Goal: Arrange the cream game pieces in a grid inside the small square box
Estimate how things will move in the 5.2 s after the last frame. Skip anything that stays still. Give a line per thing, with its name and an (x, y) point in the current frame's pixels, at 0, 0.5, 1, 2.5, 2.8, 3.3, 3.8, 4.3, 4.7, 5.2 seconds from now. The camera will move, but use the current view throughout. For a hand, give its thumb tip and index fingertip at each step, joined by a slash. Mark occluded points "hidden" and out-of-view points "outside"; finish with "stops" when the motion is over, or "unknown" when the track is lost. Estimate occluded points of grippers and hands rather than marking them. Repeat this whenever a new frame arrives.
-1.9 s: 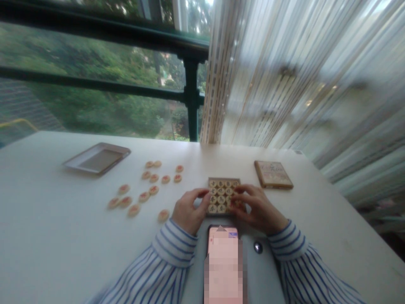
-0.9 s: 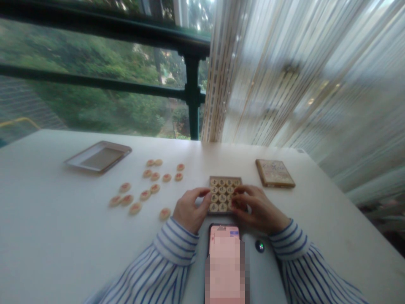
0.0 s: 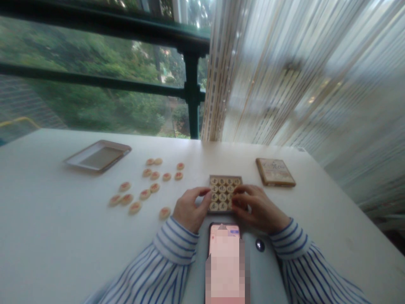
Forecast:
left hand: (211, 195)/(211, 192) (211, 195)/(211, 191) (211, 195)/(211, 192) (209, 200)/(211, 191) (209, 200)/(211, 191) (208, 196)/(208, 190) (209, 193)/(210, 189) (187, 184)/(188, 180) (165, 176)/(165, 173) (153, 182)/(154, 177)
right hand: (236, 209)/(231, 203) (235, 210)/(232, 203) (236, 210)/(232, 202) (247, 193)/(240, 188) (246, 193)/(240, 188) (247, 191)/(243, 185) (248, 188)/(243, 185) (240, 184)/(235, 185) (222, 182)/(220, 186) (192, 181)/(192, 184)

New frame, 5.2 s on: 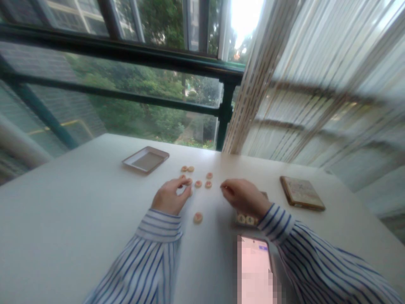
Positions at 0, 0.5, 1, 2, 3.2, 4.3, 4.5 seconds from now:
round cream game piece with red marking: hidden hidden hidden (197, 186) (217, 194) (236, 195) (240, 194)
left hand: (190, 187)/(190, 182) (191, 193)/(191, 184) (190, 193)/(191, 186) (197, 190)/(198, 180) (218, 198)/(219, 187) (237, 199)/(240, 187) (240, 198)/(243, 187)
right hand: (225, 190)/(223, 193) (209, 193)/(211, 197) (211, 195)/(211, 197) (221, 194)/(217, 192) (243, 198)/(236, 195) (252, 202)/(246, 200) (255, 199)/(248, 197)

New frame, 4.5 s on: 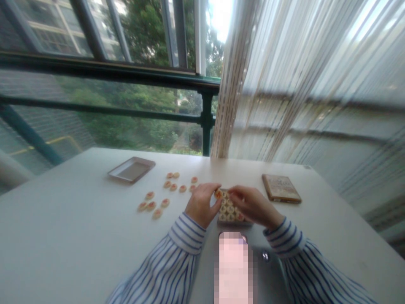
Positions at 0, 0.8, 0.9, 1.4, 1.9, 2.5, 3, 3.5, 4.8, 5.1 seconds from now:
round cream game piece with red marking: (218, 194) (222, 203) (221, 204) (220, 204) (221, 202) (221, 201) (221, 198) (223, 200) (231, 209) (231, 210)
left hand: (219, 198)/(221, 187) (224, 209)/(225, 198) (224, 209)/(225, 199) (225, 208)/(223, 200) (223, 204)/(221, 200) (221, 201)/(222, 198) (221, 200)/(221, 197) (222, 201)/(222, 198) (218, 203)/(217, 198) (218, 203)/(217, 199)
right hand: (232, 197)/(227, 197) (232, 196)/(227, 195) (232, 197)/(226, 197) (231, 200)/(226, 202) (229, 203)/(224, 205) (225, 202)/(222, 204) (225, 205)/(221, 204) (226, 207)/(223, 204) (234, 213)/(232, 212) (233, 214)/(234, 214)

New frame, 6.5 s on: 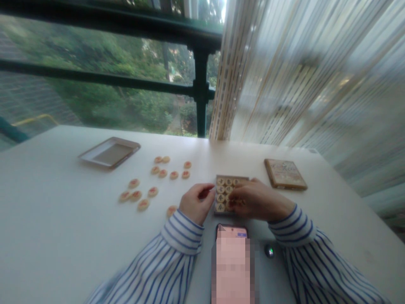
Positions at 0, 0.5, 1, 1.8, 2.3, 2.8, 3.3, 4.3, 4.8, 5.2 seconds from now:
left hand: (215, 192)/(214, 187) (215, 193)/(214, 187) (215, 193)/(214, 188) (215, 193)/(215, 188) (215, 193)/(214, 188) (215, 193)/(214, 188) (216, 198)/(216, 189) (216, 200)/(219, 190) (216, 195)/(217, 186) (204, 190)/(206, 180)
right hand: (234, 207)/(235, 206) (235, 207)/(234, 208) (235, 207)/(235, 209) (235, 207)/(235, 209) (236, 199)/(238, 200) (247, 182)/(246, 182) (251, 183)/(250, 184) (251, 185)/(250, 186) (249, 182)/(246, 174) (247, 183)/(242, 175)

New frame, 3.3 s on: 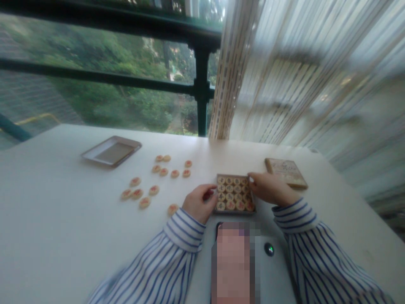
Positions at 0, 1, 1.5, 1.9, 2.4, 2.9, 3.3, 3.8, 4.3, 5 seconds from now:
left hand: (217, 196)/(217, 188) (217, 199)/(219, 189) (216, 194)/(218, 185) (205, 189)/(206, 179) (174, 167)/(174, 159) (161, 168)/(162, 160) (163, 173)/(165, 166) (164, 176)/(168, 167) (164, 175)/(169, 167) (164, 172)/(166, 161)
right hand: (251, 182)/(251, 183) (252, 184)/(250, 185) (250, 181)/(246, 173) (247, 182)/(243, 174) (229, 178)/(224, 173) (207, 174)/(204, 173) (187, 173)/(189, 175) (183, 177)/(181, 176) (183, 178)/(181, 176) (187, 177)/(184, 176)

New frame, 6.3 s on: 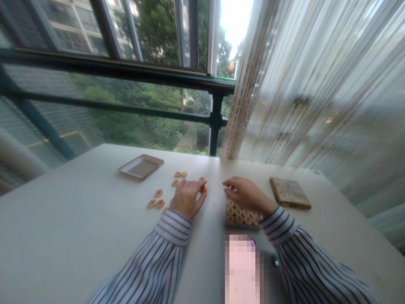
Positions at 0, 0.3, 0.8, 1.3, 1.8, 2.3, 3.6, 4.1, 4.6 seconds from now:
round cream game piece with red marking: (203, 189) (210, 191) (221, 193) (226, 199) (224, 200) (225, 201) (226, 200) (227, 202) (228, 204)
left hand: (204, 193)/(207, 183) (211, 194)/(214, 185) (222, 196)/(225, 186) (227, 201)/(228, 192) (229, 204)/(227, 195) (228, 202)/(224, 198) (226, 196)/(224, 198) (227, 199)/(225, 200) (228, 200)/(226, 201)
right hand: (227, 190)/(223, 185) (230, 192)/(226, 188) (235, 194)/(233, 197) (236, 196)/(235, 199) (235, 199)/(233, 201) (235, 200)/(232, 201) (230, 203)/(227, 200) (230, 205)/(228, 204) (230, 207)/(230, 206)

